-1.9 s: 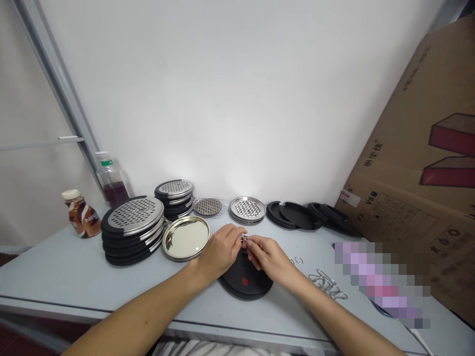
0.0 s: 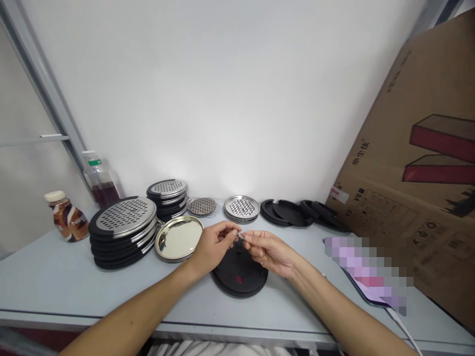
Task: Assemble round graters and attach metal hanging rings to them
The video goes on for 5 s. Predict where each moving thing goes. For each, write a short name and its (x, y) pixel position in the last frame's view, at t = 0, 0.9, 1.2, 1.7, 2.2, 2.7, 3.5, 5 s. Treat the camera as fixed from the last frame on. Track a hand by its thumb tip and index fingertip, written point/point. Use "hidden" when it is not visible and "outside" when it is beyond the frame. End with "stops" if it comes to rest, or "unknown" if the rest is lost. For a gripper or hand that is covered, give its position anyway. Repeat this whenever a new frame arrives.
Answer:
metal hanging ring with clip: (240, 236) (242, 241) (242, 241) (240, 246) (239, 240) (239, 244) (241, 231) (240, 231)
left hand: (238, 231)/(241, 232) (241, 239)/(246, 240) (238, 242)/(244, 241) (237, 243)/(240, 244) (240, 239)/(239, 239) (242, 244)/(239, 243) (232, 228)/(234, 226) (236, 232)/(240, 231)
right hand: (247, 238)/(247, 241) (245, 242)/(247, 248) (246, 244)/(248, 248) (244, 245)/(245, 252) (246, 245)/(243, 253) (246, 252)/(242, 260) (248, 234)/(246, 239) (247, 233)/(239, 230)

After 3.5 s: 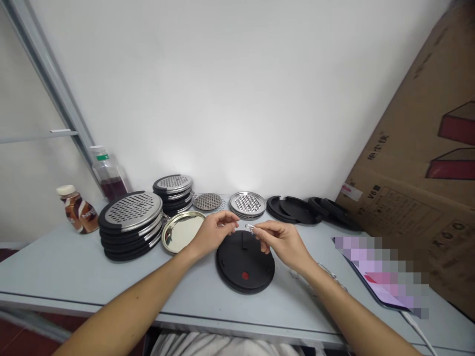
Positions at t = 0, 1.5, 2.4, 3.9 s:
round grater with black cover: (246, 262) (246, 262) (243, 270) (242, 275)
metal hanging ring with clip: (247, 227) (245, 227) (242, 235) (243, 238)
left hand: (238, 225)/(240, 222) (241, 228)/(246, 227) (235, 234)/(241, 235) (237, 239)/(243, 241)
right hand: (255, 230)/(253, 235) (253, 229)/(245, 226) (251, 238)/(239, 234) (250, 241)/(242, 245)

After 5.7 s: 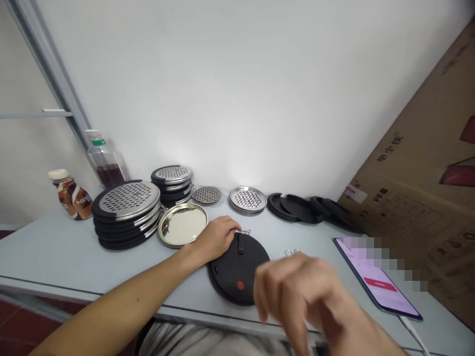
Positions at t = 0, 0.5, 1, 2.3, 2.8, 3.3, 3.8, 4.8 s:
round grater with black cover: (239, 269) (242, 270) hidden (162, 183) (127, 191) (120, 192) stops
left hand: (235, 231)/(244, 232) (247, 243)/(249, 231) unknown

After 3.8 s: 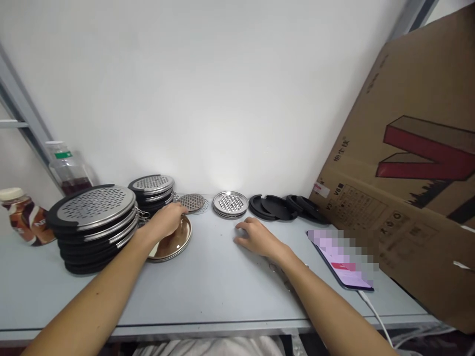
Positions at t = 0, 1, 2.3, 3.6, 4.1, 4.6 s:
shiny round metal tray: (170, 237) (167, 240) (227, 250) (228, 257) stops
left hand: (178, 218)/(189, 215) (172, 220)/(184, 216) (212, 230)/(219, 226) (193, 214)/(188, 205) (191, 214)/(187, 205) (192, 210)/(187, 201)
right hand: (237, 239)/(236, 228) (236, 239)/(234, 230) (253, 225)/(246, 222) (241, 235)/(237, 236) stops

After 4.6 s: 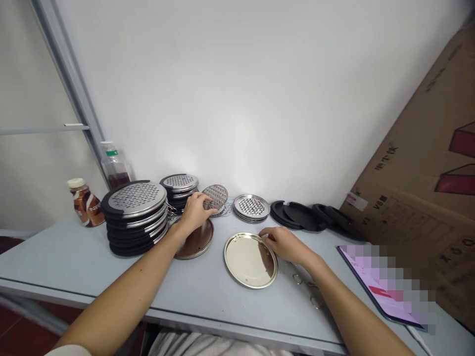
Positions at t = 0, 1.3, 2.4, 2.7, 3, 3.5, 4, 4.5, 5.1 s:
flat toothed metal disc: (215, 197) (247, 249) (259, 263) (260, 262) (260, 263) (256, 262) (253, 260) (248, 267) (248, 267)
perforated metal grater lid: (252, 206) (252, 206) (252, 206) (252, 206) (252, 206) (252, 206) (252, 206) (252, 208) (275, 202)
left hand: (215, 209)/(211, 201) (236, 271)/(240, 252) (250, 286)/(256, 267) (248, 281)/(257, 258) (249, 280)/(262, 246) (245, 281)/(260, 248) (245, 277)/(260, 247) (236, 287)/(252, 239) (232, 285)/(249, 235)
right hand: (266, 238)/(260, 240) (267, 236)/(261, 235) (266, 239)/(259, 237) (265, 238)/(258, 237) (265, 238)/(258, 238) (263, 237)/(256, 234) (266, 221)/(261, 213) (265, 217)/(261, 217) (288, 205)/(289, 201)

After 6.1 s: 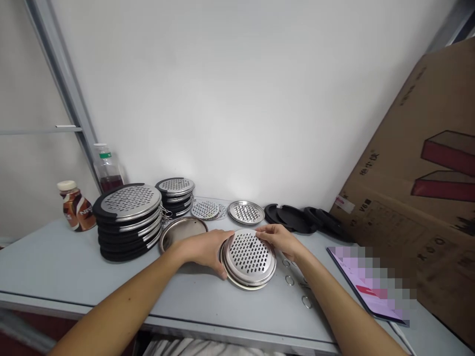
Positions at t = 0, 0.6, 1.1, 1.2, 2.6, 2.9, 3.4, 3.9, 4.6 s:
black round plastic cover: (336, 224) (336, 224) (336, 224) (336, 224) (336, 224) (332, 221) (335, 208) (240, 223) (297, 226)
left hand: (226, 281)/(246, 242) (225, 281)/(242, 243) (230, 278)/(239, 246) (231, 276)/(238, 245) (238, 290)/(244, 241) (236, 290)/(243, 241) (236, 292)/(245, 241) (227, 209)/(234, 212) (236, 275)/(243, 244)
right hand: (255, 234)/(254, 235) (253, 250)/(249, 237) (265, 292)/(244, 243) (265, 288)/(244, 245) (307, 210)/(309, 206) (327, 220)/(330, 211) (326, 211)/(328, 199) (267, 226)/(260, 224) (311, 207)/(305, 201)

